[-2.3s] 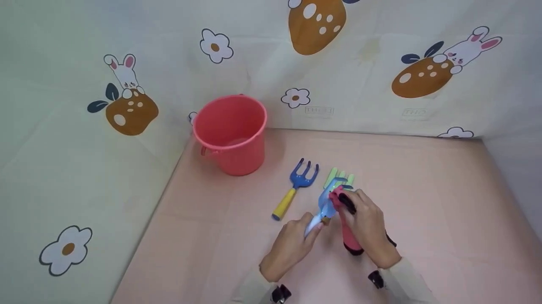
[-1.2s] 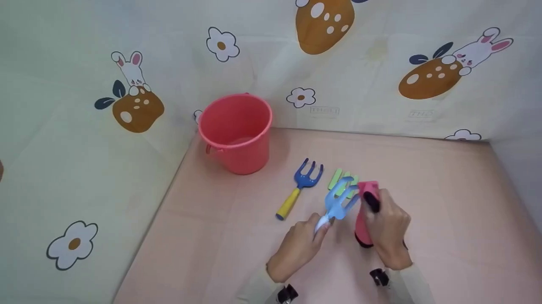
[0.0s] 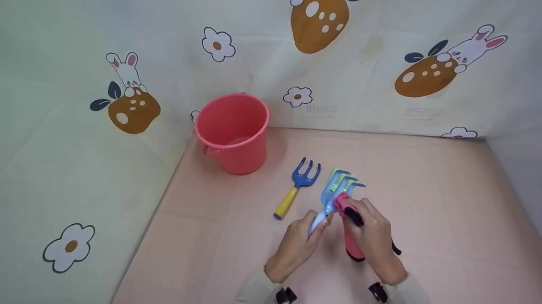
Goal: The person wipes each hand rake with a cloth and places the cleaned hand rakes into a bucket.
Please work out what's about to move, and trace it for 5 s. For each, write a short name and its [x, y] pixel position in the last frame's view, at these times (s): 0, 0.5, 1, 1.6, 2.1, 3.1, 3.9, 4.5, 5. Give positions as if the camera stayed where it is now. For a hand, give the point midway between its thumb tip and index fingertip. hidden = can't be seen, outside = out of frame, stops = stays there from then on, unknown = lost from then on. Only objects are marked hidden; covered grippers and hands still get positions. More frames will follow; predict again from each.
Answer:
light blue hand rake: [329, 204] [335, 209] [319, 212] [337, 202] [342, 200] [339, 209] [328, 214] [329, 201] [341, 212]
pink cloth with black trim: [349, 226] [359, 213] [391, 204] [362, 204] [353, 197] [372, 183] [377, 177] [360, 213] [353, 219]
left hand: [323, 225] [328, 228] [312, 230] [329, 223] [336, 223] [330, 229] [318, 230] [315, 219] [325, 229]
right hand: [341, 209] [354, 203] [395, 189] [369, 186] [359, 188] [379, 179] [379, 176] [358, 190] unknown

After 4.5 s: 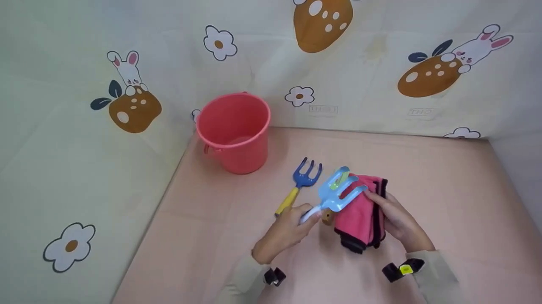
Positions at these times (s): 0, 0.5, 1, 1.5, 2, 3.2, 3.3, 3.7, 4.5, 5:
light blue hand rake: [331, 202] [342, 212] [337, 215] [338, 221] [332, 223] [265, 166] [256, 158] [231, 135] [236, 141] [224, 138]
pink cloth with black trim: [362, 215] [355, 220] [349, 225] [366, 215] [369, 212] [387, 227] [392, 230] [407, 237] [402, 239] [401, 241]
left hand: [317, 220] [327, 230] [321, 231] [320, 235] [317, 233] [259, 181] [251, 174] [222, 151] [223, 141] [226, 138]

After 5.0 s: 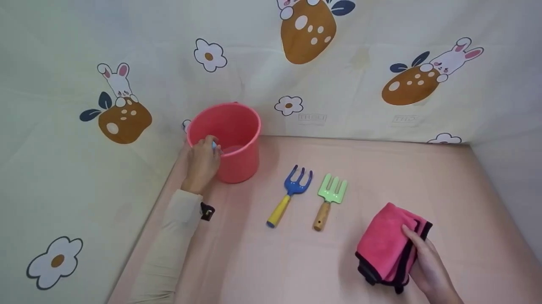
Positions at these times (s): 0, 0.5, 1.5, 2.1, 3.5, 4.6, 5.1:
light blue hand rake: [214, 146] [234, 138] stops
dark blue hand rake with yellow handle: [291, 191] [291, 191] [291, 191] [291, 191] [317, 198] [328, 208] [328, 209]
pink cloth with black trim: [390, 245] [389, 246] [381, 249] [378, 248] [343, 218] [339, 235] [342, 229]
right hand: [396, 224] [395, 226] [388, 228] [383, 227] [341, 216] [332, 217] [346, 210]

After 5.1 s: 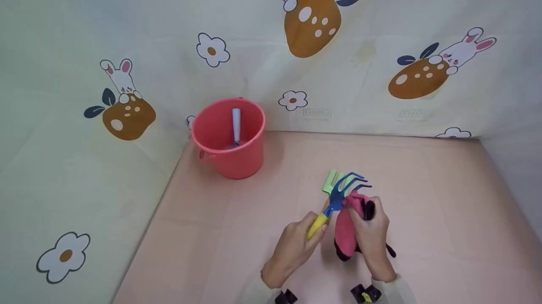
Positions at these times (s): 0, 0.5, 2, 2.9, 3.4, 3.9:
dark blue hand rake with yellow handle: [333, 205] [334, 211] [328, 205] [328, 217] [333, 220] [334, 221]
pink cloth with black trim: [347, 225] [357, 221] [339, 232] [346, 227] [351, 219] [355, 216]
left hand: [322, 227] [324, 232] [318, 235] [317, 240] [320, 241] [324, 243]
right hand: [351, 206] [361, 204] [329, 223] [340, 211] [349, 206] [354, 205]

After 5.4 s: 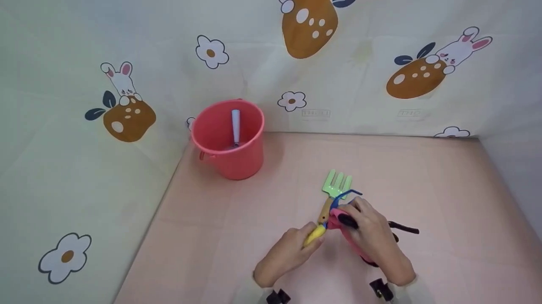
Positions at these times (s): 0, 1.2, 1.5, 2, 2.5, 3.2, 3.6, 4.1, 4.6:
pink cloth with black trim: [346, 228] [350, 221] [351, 221] [357, 222] [361, 224] [341, 230] [340, 222] [344, 219] [352, 219]
right hand: [336, 218] [348, 203] [351, 202] [360, 203] [358, 204] [333, 211] [335, 206] [341, 200] [347, 203]

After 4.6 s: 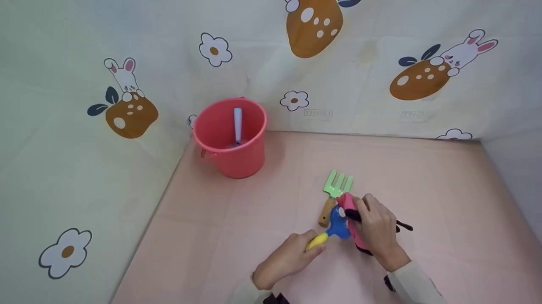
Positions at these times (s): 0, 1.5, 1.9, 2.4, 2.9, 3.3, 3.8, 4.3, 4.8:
dark blue hand rake with yellow handle: [335, 229] [336, 202] [335, 205] [334, 209] [332, 214] [329, 217] [330, 209] stops
pink cloth with black trim: [352, 220] [343, 239] [349, 237] [363, 232] [372, 224] [371, 221] [371, 212] [345, 230] [347, 226]
left hand: [322, 250] [322, 227] [321, 229] [322, 231] [314, 237] [312, 239] [314, 233] stops
right hand: [348, 204] [342, 208] [350, 208] [365, 205] [373, 201] [373, 201] [377, 193] [352, 206] [356, 202]

